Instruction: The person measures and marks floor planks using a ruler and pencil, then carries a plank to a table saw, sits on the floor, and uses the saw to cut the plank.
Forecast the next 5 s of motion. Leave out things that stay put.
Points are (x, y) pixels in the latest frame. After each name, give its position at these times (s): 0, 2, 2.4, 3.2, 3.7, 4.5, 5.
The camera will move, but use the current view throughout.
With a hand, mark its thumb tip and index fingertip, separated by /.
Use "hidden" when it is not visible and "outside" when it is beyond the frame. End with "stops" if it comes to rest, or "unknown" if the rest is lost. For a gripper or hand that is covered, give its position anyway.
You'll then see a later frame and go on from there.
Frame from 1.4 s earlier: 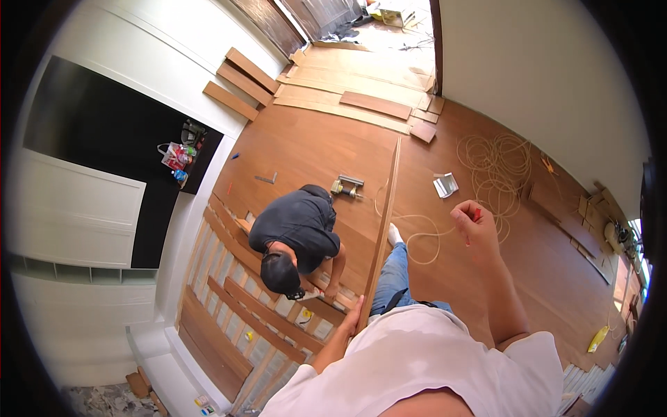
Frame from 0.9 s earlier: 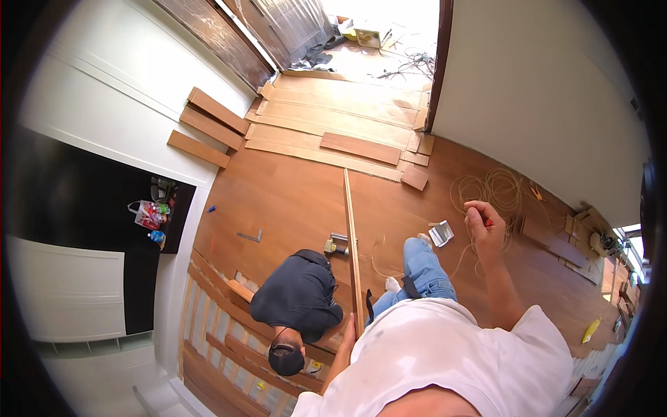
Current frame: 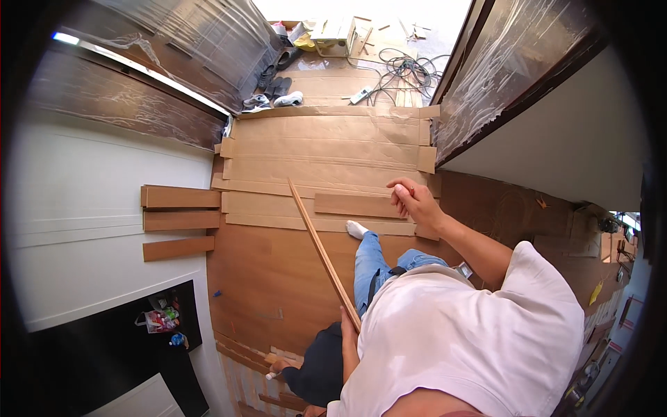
long brown floor plank: (327, 263) outside outside outside (341, 15) stops
left hand: (340, 306)/(353, 304) outside/(253, 5) outside outside (305, 16)/(306, 17) (311, 25)/(312, 25) (310, 24)/(312, 24)
right hand: (399, 186)/(390, 191) outside outside outside (383, 19)/(386, 20) (374, 24)/(373, 27) (370, 20)/(370, 23)

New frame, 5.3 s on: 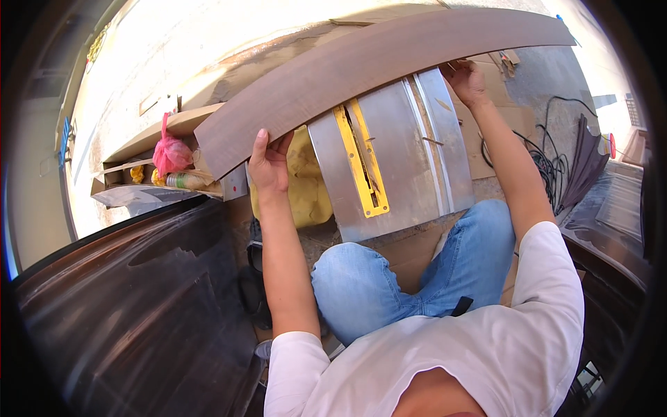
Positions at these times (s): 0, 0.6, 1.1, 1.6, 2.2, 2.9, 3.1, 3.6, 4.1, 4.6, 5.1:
long brown floor plank: (380, 56) (385, 57) (383, 64) (396, 75) (421, 90) (453, 97) (459, 95) (477, 122) (484, 120) (494, 125) (534, 146)
short brown plank offcut: hidden hidden hidden hidden hidden (298, 194) (294, 212) (234, 165) (217, 171) stops
dark plastic-covered door: (146, 308) (146, 308) (146, 308) (146, 308) (146, 308) (146, 308) (146, 308) (146, 308) (146, 308) (149, 321) (145, 327)
left hand: (262, 133)/(265, 121) (276, 152)/(273, 138) (279, 162)/(275, 148) (285, 180)/(281, 165) (294, 208)/(289, 190) (307, 238)/(312, 219) (303, 254)/(304, 232) (241, 184)/(241, 169) (214, 155)/(227, 136) (123, 297)/(100, 308) (114, 289)/(90, 295)
right hand: (463, 54)/(451, 50) (463, 31)/(461, 27) (464, 35)/(460, 31) (466, 46)/(464, 38) (473, 64)/(471, 54) (481, 81)/(478, 70) (491, 84)/(487, 72) (507, 102)/(494, 92) (510, 108)/(499, 102) (510, 99)/(501, 101) (547, 119)/(538, 123)

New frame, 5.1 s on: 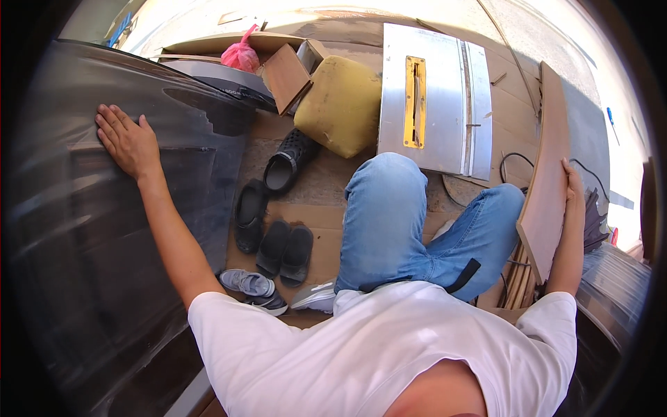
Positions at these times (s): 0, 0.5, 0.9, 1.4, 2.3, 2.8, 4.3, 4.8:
long brown floor plank: (548, 177) (556, 190) (546, 196) (541, 194) (560, 159) (525, 134) (339, 107) (308, 117)
dark plastic-covered door: (130, 193) (117, 203) (136, 219) (136, 219) (126, 195) (119, 191) (103, 224) (90, 241)
left hand: (139, 115)/(114, 104) (223, 79)/(211, 73) (449, 166)/(433, 141) (464, 202)/(474, 186) (91, 175)/(59, 164) (83, 171)/(56, 157) (81, 225)/(59, 220) (87, 242)/(70, 242)
right hand: (564, 158)/(556, 160) (566, 194)/(559, 198) (557, 196)/(550, 199) (550, 199)/(542, 200) (564, 210)/(553, 203) (545, 189)/(533, 185) (428, 170)/(425, 170) (413, 181)/(412, 174)

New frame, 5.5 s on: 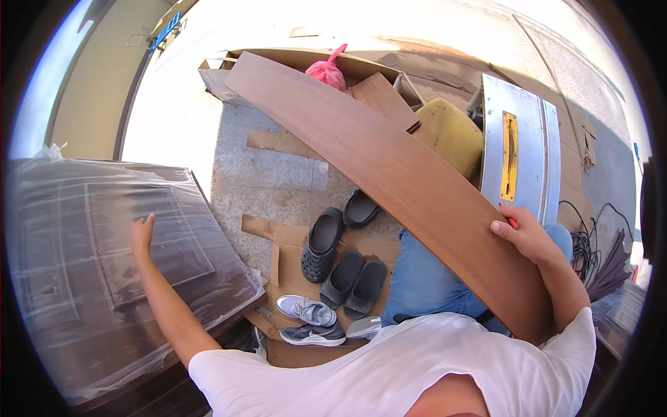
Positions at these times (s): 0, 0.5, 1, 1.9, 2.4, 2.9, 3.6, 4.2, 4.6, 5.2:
long brown floor plank: (401, 172) (434, 182) (412, 124) (379, 106) (384, 106) (354, 115) (357, 113) (380, 108) (373, 98) (323, 62)
red pencil: (511, 220) (455, 146) (486, 137) (438, 98) (455, 103) (457, 103) (460, 102) (457, 104) (442, 105) (398, 177)
dark plastic-covered door: (125, 255) (177, 221) stops
left hand: (157, 215)/(150, 220) (317, 163)/(321, 148) (317, 146)/(315, 134) (292, 134)/(292, 126) (309, 131)/(308, 124) (318, 129)/(309, 121) (320, 129)/(312, 121) (314, 131)/(308, 124) (310, 120)/(306, 113) (292, 83)/(290, 76)
right hand: (492, 224)/(492, 225) (440, 157)/(450, 150) (464, 153)/(471, 131) (426, 131)/(432, 105) (436, 127)/(447, 99) unknown

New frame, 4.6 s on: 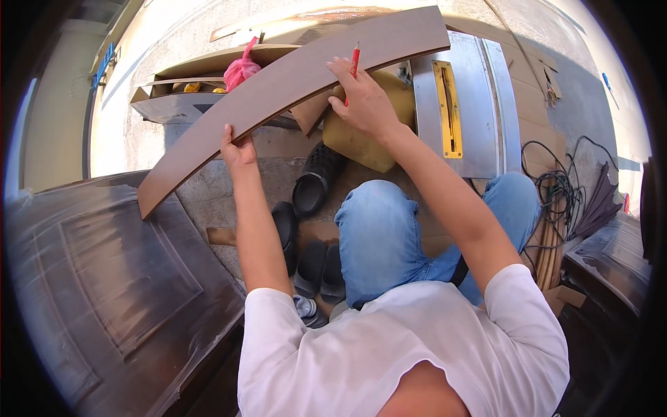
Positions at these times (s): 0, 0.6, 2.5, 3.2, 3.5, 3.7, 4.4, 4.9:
long brown floor plank: (281, 83) (225, 60) (368, 40) (384, 32) (374, 34) (372, 32) (391, 28) (382, 20)
short brown plank offcut: (311, 111) (311, 111) (311, 111) (311, 111) (302, 87) (298, 85) (247, 149) (243, 202)
red pencil: (353, 71) (315, 163) (549, 76) (541, 63) (539, 66) (538, 68) (517, 105) (503, 126)
left hand: (229, 123)/(226, 116) (191, 98)/(190, 91) (303, 41)/(300, 39) (283, 98)/(278, 118) (302, 105)/(305, 115) (289, 102)/(296, 110) (236, 221)/(252, 203) (233, 225)/(246, 225)
right hand: (339, 101)/(340, 65) (304, 178)/(304, 168) (537, 65)/(531, 64) (528, 53)/(522, 55) (528, 58)/(521, 58) (526, 59)/(521, 57) (528, 58)/(516, 59) (493, 125)/(499, 125)

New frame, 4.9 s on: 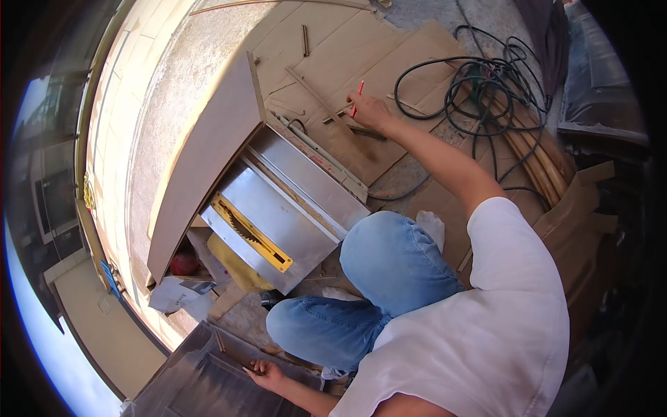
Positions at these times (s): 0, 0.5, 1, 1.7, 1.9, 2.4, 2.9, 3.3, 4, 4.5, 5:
short brown plank offcut: (236, 357) (274, 362) (262, 360) (236, 364) (234, 366) (231, 366) (239, 366) (246, 367) (246, 368) (243, 371) (244, 374)
red pencil: (357, 98) (367, 108) (371, 49) (239, 295) (249, 292) (267, 292) (272, 296) (276, 292) (285, 282) stops
thin wood strip: (325, 106) (336, 101) (217, 89) (241, 320) (244, 317) (255, 317) (262, 321) (265, 316) (273, 307) (275, 312) (283, 318)
left hand: (242, 369)/(248, 364) (283, 370)/(288, 365) (283, 347)/(285, 342) (251, 338)/(250, 332) (249, 339)/(247, 333) (241, 340)/(239, 335) (255, 342)/(255, 336) (266, 346)/(268, 342) (263, 351)/(266, 346) (257, 357)/(258, 352) (260, 364)/(259, 360)
right hand: (347, 111)/(354, 101) (361, 109)/(358, 107) (349, 77)/(333, 55) (251, 301)/(242, 297) (261, 299)/(252, 294) (277, 301)/(268, 294) (282, 305)/(274, 298) (286, 301)/(278, 293) (296, 293)/(289, 284) (298, 296)/(291, 289) (305, 301)/(297, 293)

